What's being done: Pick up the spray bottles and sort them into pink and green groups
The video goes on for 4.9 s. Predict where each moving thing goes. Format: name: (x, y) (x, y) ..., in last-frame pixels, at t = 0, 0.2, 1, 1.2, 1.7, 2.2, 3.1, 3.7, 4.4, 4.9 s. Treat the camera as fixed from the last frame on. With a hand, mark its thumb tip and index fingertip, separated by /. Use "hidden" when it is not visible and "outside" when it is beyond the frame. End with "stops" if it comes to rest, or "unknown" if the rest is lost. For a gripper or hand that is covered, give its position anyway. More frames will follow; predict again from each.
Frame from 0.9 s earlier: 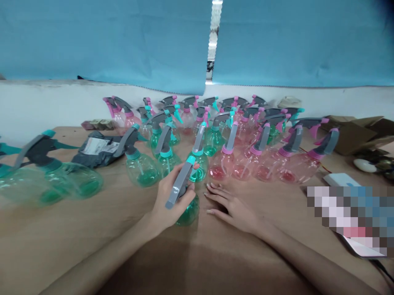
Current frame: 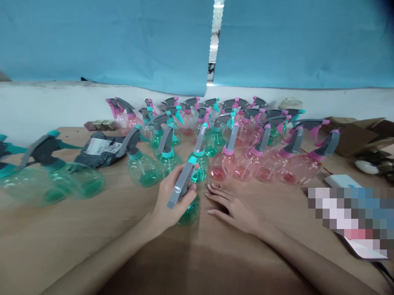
left hand: (194, 185)/(198, 171) (194, 186)/(198, 171) (192, 188)/(196, 183) (192, 189)/(199, 177) (192, 191)/(201, 171) (192, 190)/(201, 171) (193, 189)/(201, 172) (192, 189)/(199, 179) (192, 189)/(200, 172) (194, 188)/(200, 173)

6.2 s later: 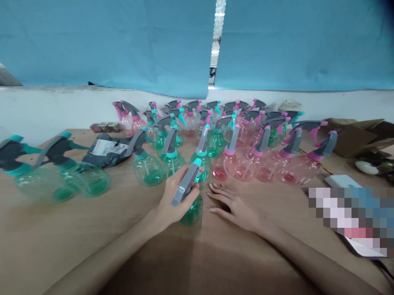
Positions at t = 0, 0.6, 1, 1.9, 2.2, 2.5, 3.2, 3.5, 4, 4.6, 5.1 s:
green spray bottle with grey trigger head: (189, 198) (189, 200) (190, 198) (137, 209) (104, 202) (109, 185) (110, 176) (114, 170) stops
green spray bottle with grey trigger head: (147, 163) (147, 163) (147, 163) (147, 163) (147, 163) (147, 163) (147, 163) (147, 163) (145, 168) (143, 181) (178, 208)
left hand: (198, 185)/(203, 173) (198, 185)/(200, 184) (198, 184)/(201, 173) (146, 194)/(145, 179) (102, 205)/(95, 182) (67, 220)/(68, 207) (92, 210)/(98, 200) (102, 205)/(108, 199) (114, 207)/(120, 202) (112, 210)/(116, 205) (189, 196)/(187, 175)
right hand: (213, 212)/(207, 195) (213, 212)/(207, 194) (213, 212)/(207, 195) (125, 247)/(146, 198) (97, 227)/(118, 193) (100, 203)/(117, 176) (108, 192)/(115, 164) (117, 200)/(120, 186) (132, 177)/(153, 152) (131, 193)/(149, 173) (168, 231)/(181, 197)

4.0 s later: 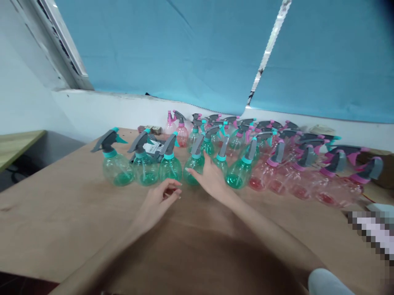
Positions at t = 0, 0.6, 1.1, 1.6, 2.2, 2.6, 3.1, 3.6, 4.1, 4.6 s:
green spray bottle with grey trigger head: (195, 164) (194, 175) (234, 201) (246, 204) stops
left hand: (179, 190)/(180, 188) (186, 190)/(184, 188) (254, 188)/(249, 171) (258, 188)/(260, 174) (261, 188)/(267, 173) (260, 187)/(265, 172) (260, 186)/(261, 170) (258, 188)/(263, 187) (255, 187)/(258, 175) (261, 187)/(260, 173)
right hand: (189, 169)/(204, 151) (190, 182)/(201, 168) (228, 218)/(234, 192) (263, 231)/(255, 196) (264, 230)/(252, 199) unknown

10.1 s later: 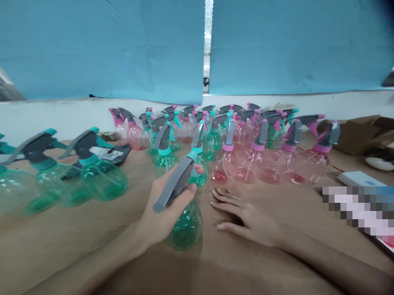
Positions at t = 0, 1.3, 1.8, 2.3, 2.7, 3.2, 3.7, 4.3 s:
left hand: (195, 185)/(200, 170) (194, 183)/(197, 168) (195, 183)/(197, 170) (193, 184)/(197, 171) (193, 184)/(197, 169) (193, 185)/(198, 170) (185, 192)/(193, 188) (190, 186)/(196, 168)

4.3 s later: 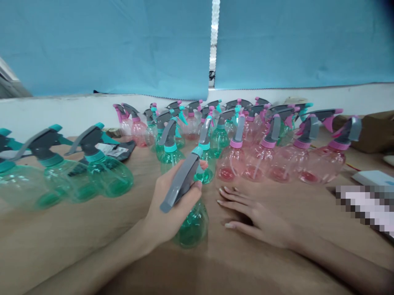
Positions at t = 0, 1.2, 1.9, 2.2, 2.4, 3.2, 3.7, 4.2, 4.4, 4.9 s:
green spray bottle with grey trigger head: (187, 206) (187, 206) (187, 206) (185, 209) (185, 209) (188, 204) (182, 206) (122, 225) (113, 212) (134, 176)
left hand: (200, 184)/(204, 166) (202, 185)/(206, 166) (200, 183)/(206, 166) (198, 188)/(204, 182) (198, 189)/(202, 185) (201, 181)/(205, 164) (197, 182)/(197, 161) (138, 195)/(130, 164) (106, 207)/(95, 172) (92, 224)/(91, 200)

